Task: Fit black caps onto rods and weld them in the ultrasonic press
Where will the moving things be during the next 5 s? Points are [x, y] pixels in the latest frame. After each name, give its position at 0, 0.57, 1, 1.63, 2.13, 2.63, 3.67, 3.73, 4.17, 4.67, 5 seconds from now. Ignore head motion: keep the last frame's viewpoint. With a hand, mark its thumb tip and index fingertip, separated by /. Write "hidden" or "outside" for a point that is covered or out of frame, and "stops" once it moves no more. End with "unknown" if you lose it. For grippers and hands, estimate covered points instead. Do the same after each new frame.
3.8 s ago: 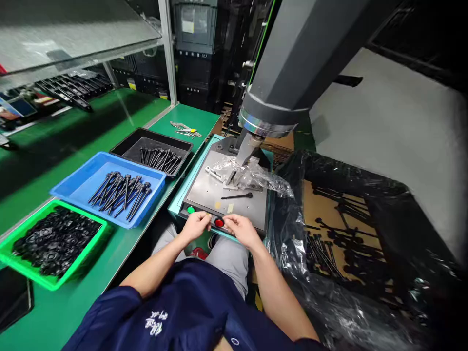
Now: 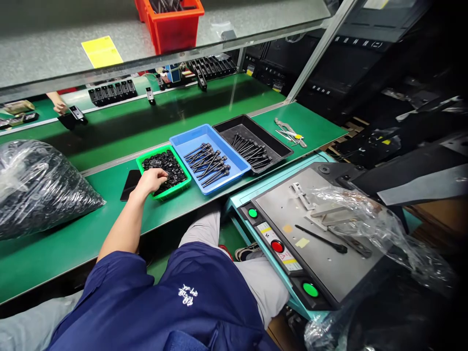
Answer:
clear plastic film: [373, 222] [373, 222] [373, 222] [373, 222] [373, 222] [373, 222] [388, 226] [389, 226] [418, 227] [415, 214] [412, 216]
black rod with round head: hidden hidden [396, 307] [296, 251] [285, 249] [286, 250] [330, 212] [334, 210] [356, 207] [355, 202] [353, 201]
small black cap: hidden hidden [256, 204] [281, 231] [282, 239] [284, 243] [343, 206] [350, 203] [383, 202] [369, 196] [367, 194]
left hand: [166, 179]/[167, 177] [185, 176]/[181, 169] [254, 213]/[254, 200] [279, 235]/[278, 224] [282, 245]/[281, 234] [283, 249]/[284, 242] [357, 189]/[348, 191] [365, 188]/[353, 189] [376, 184]/[361, 185] [377, 182]/[360, 184] [374, 184]/[357, 186]

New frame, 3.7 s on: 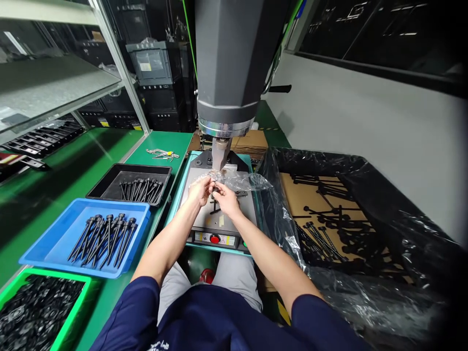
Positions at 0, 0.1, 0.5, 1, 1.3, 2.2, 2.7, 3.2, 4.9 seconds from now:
clear plastic film: [238, 180] [237, 180] [243, 173] [237, 168] [238, 169] [233, 177] [237, 178] [237, 178] [234, 174]
black rod with round head: [215, 197] [215, 194] [220, 184] [217, 183] [216, 182] [217, 188] [217, 188] [217, 188] [219, 182]
small black cap: [216, 188] [216, 184] [224, 173] [218, 175] [217, 174] hidden hidden hidden hidden
left hand: [210, 176]/[210, 179] [211, 174]/[210, 177] [213, 169]/[211, 172] [212, 168]/[210, 172] [212, 169]/[210, 174] [213, 176]/[209, 179] [192, 230]/[191, 241] [198, 239]/[190, 247] [208, 173]/[208, 174]
right hand: [214, 193]/[214, 184] [215, 189]/[215, 179] [221, 175]/[223, 169] [220, 173]/[217, 172] [218, 174]/[217, 174] [242, 206]/[241, 203] [248, 245]/[245, 245] [248, 248]/[245, 249] [222, 181]/[223, 174]

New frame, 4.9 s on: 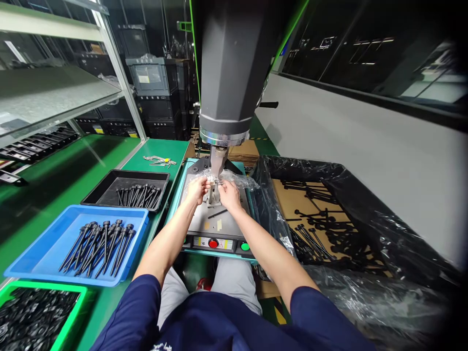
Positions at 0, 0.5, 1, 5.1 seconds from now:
black rod with round head: [217, 187] [213, 188] [222, 197] hidden
left hand: [206, 178]/[207, 180] [208, 175]/[207, 177] [206, 181]/[206, 183] [151, 264]/[136, 260]
right hand: [220, 186]/[220, 180] [214, 183]/[215, 182] [219, 199]/[219, 197] unknown

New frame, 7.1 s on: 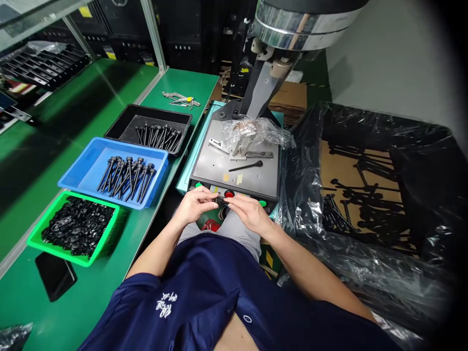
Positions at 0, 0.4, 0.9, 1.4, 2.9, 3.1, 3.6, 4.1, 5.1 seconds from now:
clear plastic film: [256, 133] [256, 133] [256, 133] [256, 133] [268, 134] [272, 131] [270, 123] [271, 122] [262, 138]
black rod with round head: [228, 203] [228, 202] [228, 203] [231, 204] [242, 147] [246, 135] [245, 136] [242, 137] hidden
small black cap: [219, 200] [219, 199] [221, 199] [226, 199] [251, 132] [257, 124] [252, 124] hidden hidden
left hand: [218, 206]/[218, 195] [218, 205]/[216, 194] [219, 205]/[219, 195] [222, 206]/[225, 194] [232, 141]/[234, 136] [231, 133]/[233, 130] [231, 124]/[233, 122] [229, 119]/[231, 118] [199, 185]/[197, 192]
right hand: [230, 205]/[223, 200] [230, 207]/[225, 199] [230, 207]/[224, 203] [233, 206]/[228, 201] [249, 133]/[251, 124] [252, 128]/[254, 119] [240, 127]/[249, 121] [246, 125]/[246, 122] [259, 204]/[256, 207]

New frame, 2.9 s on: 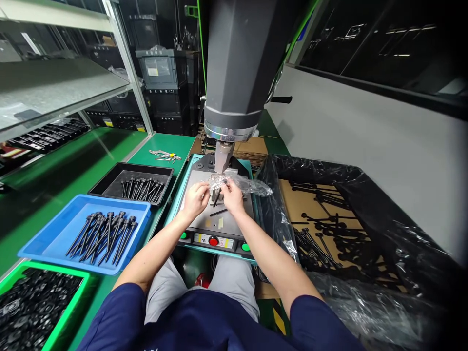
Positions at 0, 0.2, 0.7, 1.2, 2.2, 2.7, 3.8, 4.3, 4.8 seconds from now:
black rod with round head: [218, 195] [220, 186] [220, 186] [218, 187] hidden hidden hidden [216, 194] [219, 186]
left hand: [207, 192]/[209, 188] [206, 186]/[208, 183] [205, 179]/[207, 176] [204, 175]/[206, 174] [183, 236]/[181, 243] [182, 239]/[182, 241] [204, 188]/[207, 191] [210, 186]/[209, 187] unknown
right hand: [221, 184]/[223, 176] [223, 180]/[224, 173] [214, 179]/[221, 174] [219, 178]/[219, 175] [243, 251]/[243, 254] [244, 253]/[241, 254] [209, 215]/[206, 210] [216, 194]/[215, 188] [219, 177]/[221, 177]

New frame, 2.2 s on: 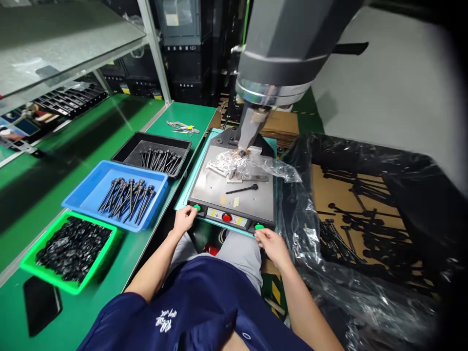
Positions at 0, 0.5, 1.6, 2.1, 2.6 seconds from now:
black rod with round head: hidden hidden hidden [234, 171] [239, 163]
left hand: [197, 208]/[194, 215] [196, 211]/[195, 213] [223, 163]/[224, 167] [229, 162]/[228, 163] unknown
right hand: [257, 229]/[255, 232] [257, 232]/[252, 232] [225, 192]/[222, 187] [235, 171]/[234, 165] [241, 153]/[243, 153]

